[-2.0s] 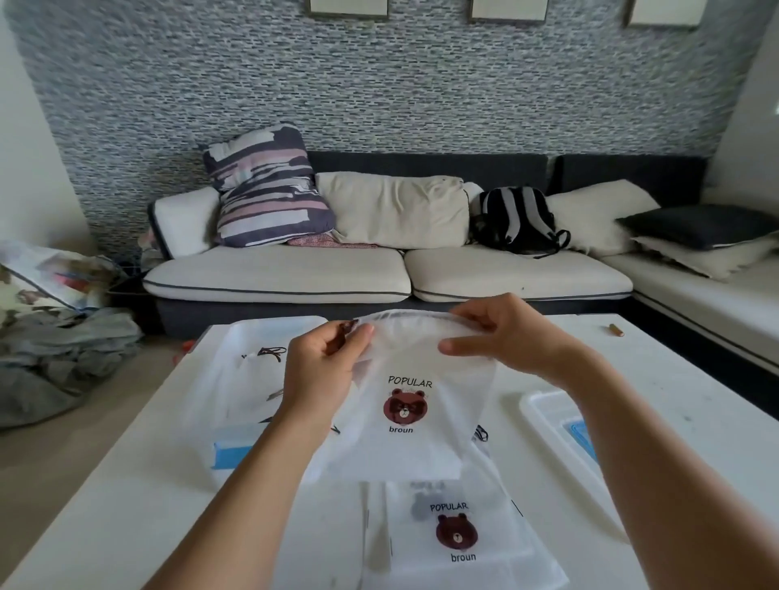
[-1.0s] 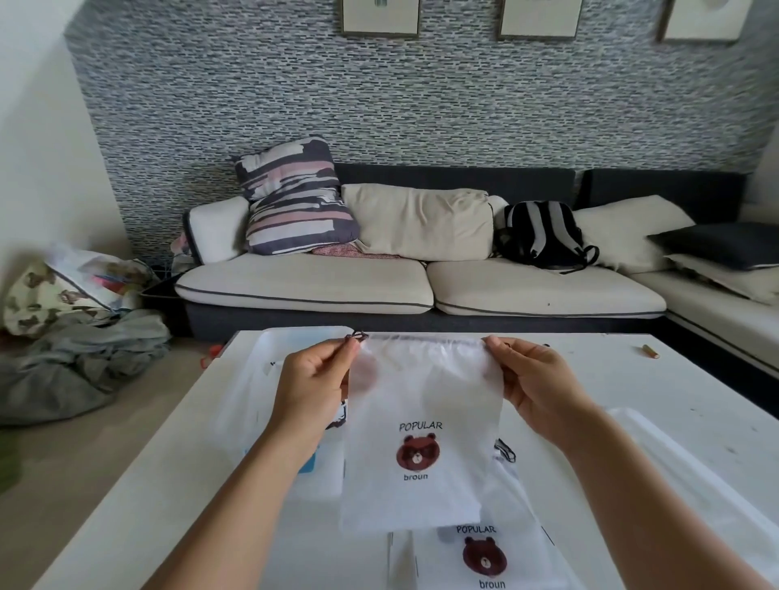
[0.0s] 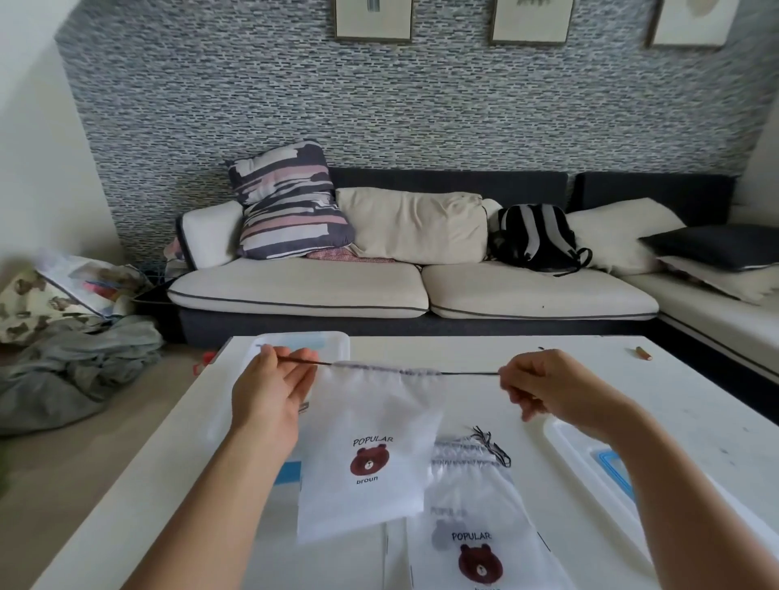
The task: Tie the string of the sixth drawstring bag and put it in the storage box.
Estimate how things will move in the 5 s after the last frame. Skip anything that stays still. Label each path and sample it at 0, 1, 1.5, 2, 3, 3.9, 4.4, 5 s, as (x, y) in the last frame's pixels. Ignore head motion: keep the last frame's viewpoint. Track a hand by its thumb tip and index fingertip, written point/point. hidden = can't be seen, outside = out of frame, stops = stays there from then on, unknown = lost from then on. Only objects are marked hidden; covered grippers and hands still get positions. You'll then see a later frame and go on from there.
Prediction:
white drawstring bag with bear print: (369, 448) (395, 510) (404, 516) (389, 483) (402, 436) (430, 458) (441, 480) (451, 485)
left hand: (265, 346)/(288, 352) (407, 350)/(429, 367) (422, 367)/(447, 391) (379, 342)/(403, 340) (293, 321)/(300, 328) (392, 400)/(380, 427) (391, 369)/(410, 391) (407, 374)/(411, 407)
right hand: (499, 373)/(506, 392) (440, 330)/(433, 330) (417, 360)/(404, 337) (412, 376)/(423, 391) (485, 322)/(489, 325) (433, 401)/(445, 402) (424, 382)/(434, 406) (413, 381)/(406, 371)

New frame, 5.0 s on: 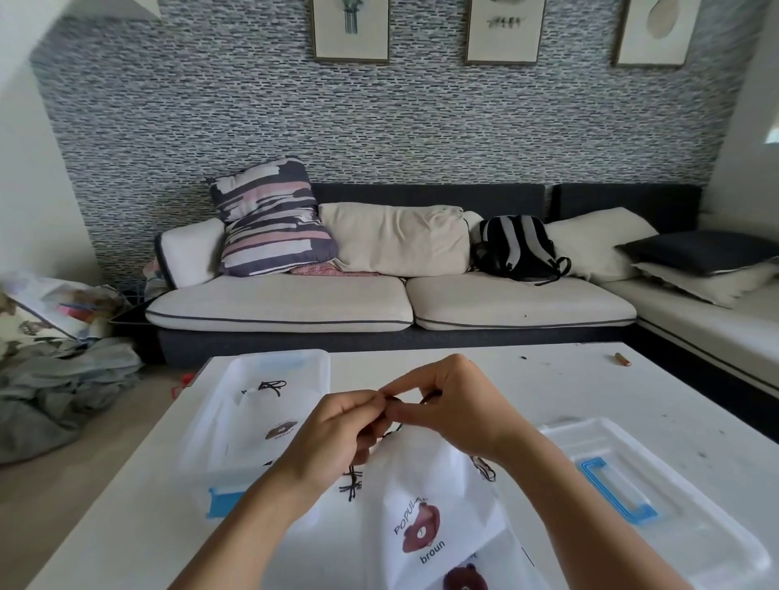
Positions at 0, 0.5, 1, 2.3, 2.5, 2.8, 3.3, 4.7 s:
white drawstring bag with bear print: (426, 511) (425, 510) (401, 502) (428, 474) (427, 476) (417, 462) (431, 472) (404, 514)
left hand: (381, 397)/(386, 430) (379, 390)/(405, 406) (378, 409)/(396, 415) (360, 393)/(388, 422) (372, 380)/(384, 429) (379, 390)/(392, 417) (390, 384)/(397, 420) (371, 396)/(377, 392)
right hand: (386, 404)/(379, 394) (406, 372)/(413, 380) (401, 412)/(417, 417) (378, 406)/(385, 421) (383, 405)/(389, 422) (391, 408)/(393, 423) (388, 394)/(398, 417) (373, 415)/(376, 415)

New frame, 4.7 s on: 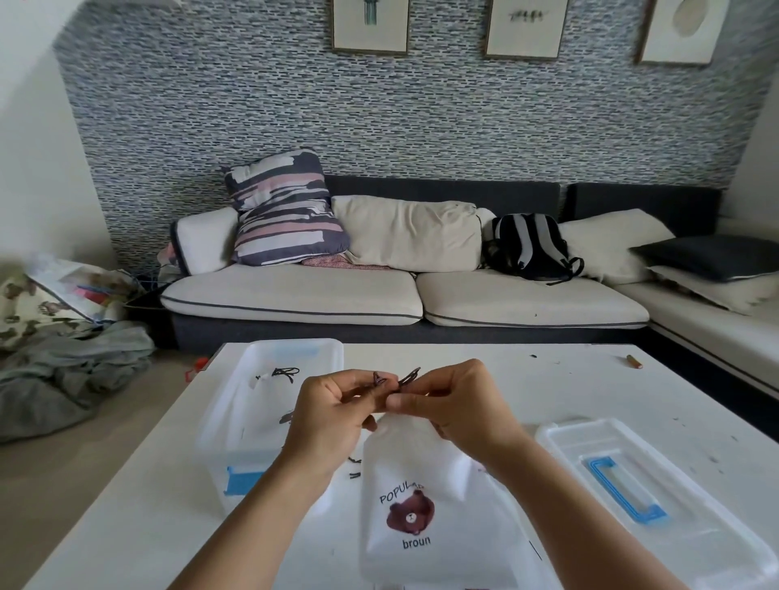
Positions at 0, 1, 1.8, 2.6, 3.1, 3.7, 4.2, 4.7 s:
white drawstring bag with bear print: (420, 499) (403, 453) (415, 505) (413, 487) (413, 471) (411, 472) (421, 479) (410, 483)
left hand: (389, 384)/(396, 380) (405, 386)/(408, 381) (399, 379)/(402, 372) (400, 388)/(406, 382) (394, 385)/(400, 377) (391, 388)/(397, 377) (400, 379)/(408, 367) (391, 378)/(402, 366)
right hand: (392, 402)/(395, 402) (402, 402)/(414, 394) (408, 387)/(388, 403) (418, 366)/(412, 379) (407, 399)/(408, 372) (401, 392)/(399, 396) (393, 400)/(392, 395) (395, 391)/(405, 395)

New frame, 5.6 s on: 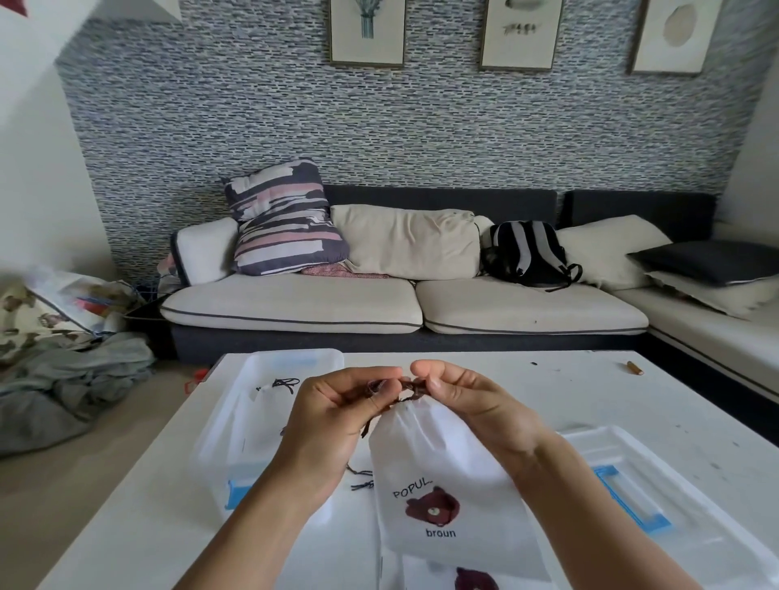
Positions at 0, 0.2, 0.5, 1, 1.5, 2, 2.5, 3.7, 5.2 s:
white drawstring bag with bear print: (436, 493) (429, 487) (438, 488) (432, 474) (422, 490) (397, 474) (386, 503) (409, 496) (427, 497)
left hand: (399, 387)/(404, 372) (396, 389)/(400, 375) (396, 393)/(403, 379) (386, 380)/(401, 367) (396, 398)/(394, 377) (380, 389)/(386, 381) (387, 392)/(399, 390) (354, 427)/(365, 422) (386, 402)/(409, 415)
right hand: (422, 383)/(407, 373) (416, 392)/(410, 365) (426, 372)/(409, 358) (417, 384)/(405, 373) (402, 404)/(404, 408) (399, 381)/(398, 399) (389, 387)/(388, 403) (409, 394)/(412, 415) (407, 393)/(414, 410)

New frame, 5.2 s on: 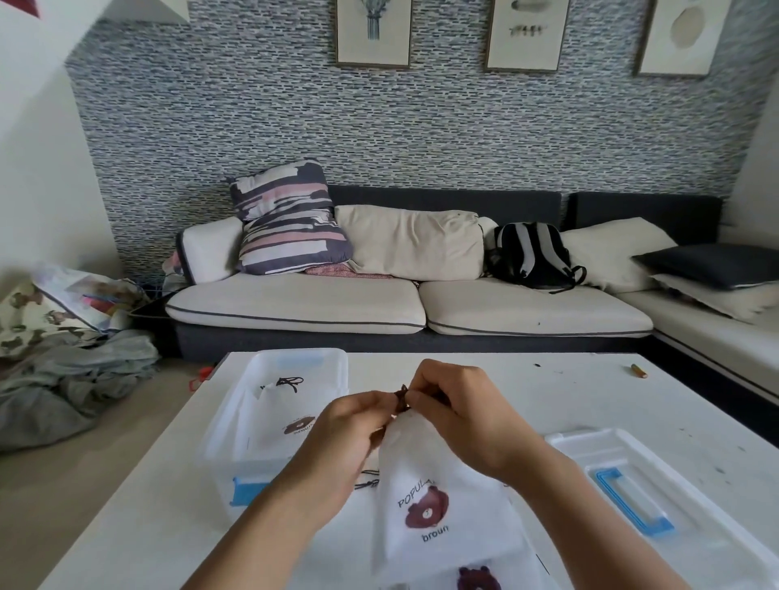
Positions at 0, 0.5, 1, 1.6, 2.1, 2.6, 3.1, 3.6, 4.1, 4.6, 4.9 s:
white drawstring bag with bear print: (432, 496) (417, 489) (401, 505) (391, 508) (392, 501) (397, 508) (391, 509) (361, 478) (284, 322) (289, 418) (293, 428)
left hand: (392, 402)/(415, 415) (400, 405)/(404, 405) (391, 405)/(401, 398) (411, 394)/(406, 430) (379, 388)/(383, 381) (369, 379)/(372, 371) (354, 372)/(353, 365) (339, 389)/(338, 404) (240, 435)/(227, 405) (231, 442)/(243, 412) (242, 409)/(240, 392)
right hand: (412, 393)/(419, 410) (409, 398)/(407, 411) (401, 398)/(402, 416) (402, 402)/(398, 412) (404, 385)/(399, 381) (416, 383)/(418, 355) (423, 396)/(417, 369) (364, 420)/(380, 438) (250, 373)/(258, 376) (274, 468)/(277, 429) (278, 412)/(290, 406)

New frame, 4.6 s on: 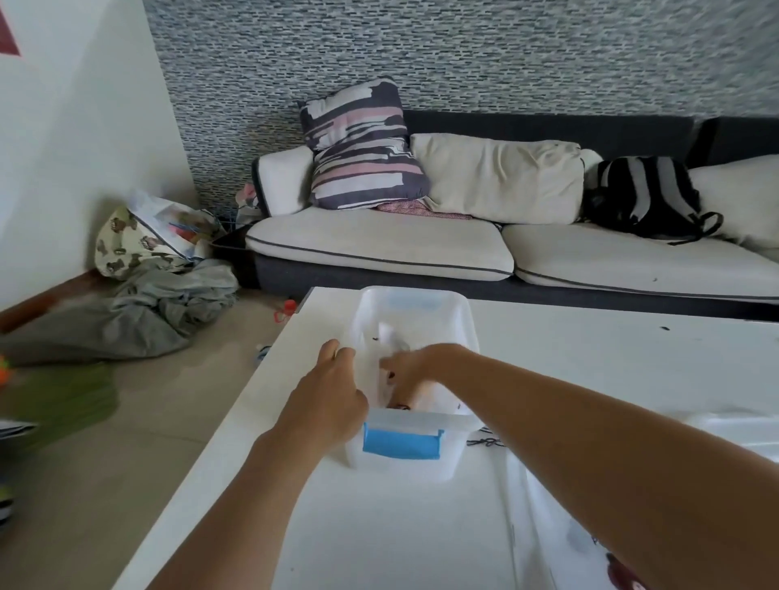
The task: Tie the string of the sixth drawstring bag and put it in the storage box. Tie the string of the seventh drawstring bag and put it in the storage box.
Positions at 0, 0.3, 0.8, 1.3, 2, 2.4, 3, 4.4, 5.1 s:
white drawstring bag with bear print: (408, 365) (430, 379) (430, 379) (430, 379) (430, 379) (430, 379) (430, 379) (430, 379) hidden
white drawstring bag with bear print: (609, 562) (609, 562) (599, 534) (610, 469) (571, 412) (620, 407) (593, 381) (601, 538) (593, 505)
left hand: (348, 385)/(355, 353) (361, 351)/(355, 332) (558, 490)/(540, 460) (634, 394)/(594, 321) (555, 270)/(574, 270) (483, 254)/(509, 297) (386, 251)/(424, 270) (626, 346)/(657, 372) (595, 360)/(613, 353)
right hand: (383, 414)/(379, 372) (394, 358)/(404, 351) (617, 487)/(614, 439) (658, 411)/(674, 402) (770, 292)/outside outside outside (637, 353)/(629, 325) (637, 388)/(621, 400)

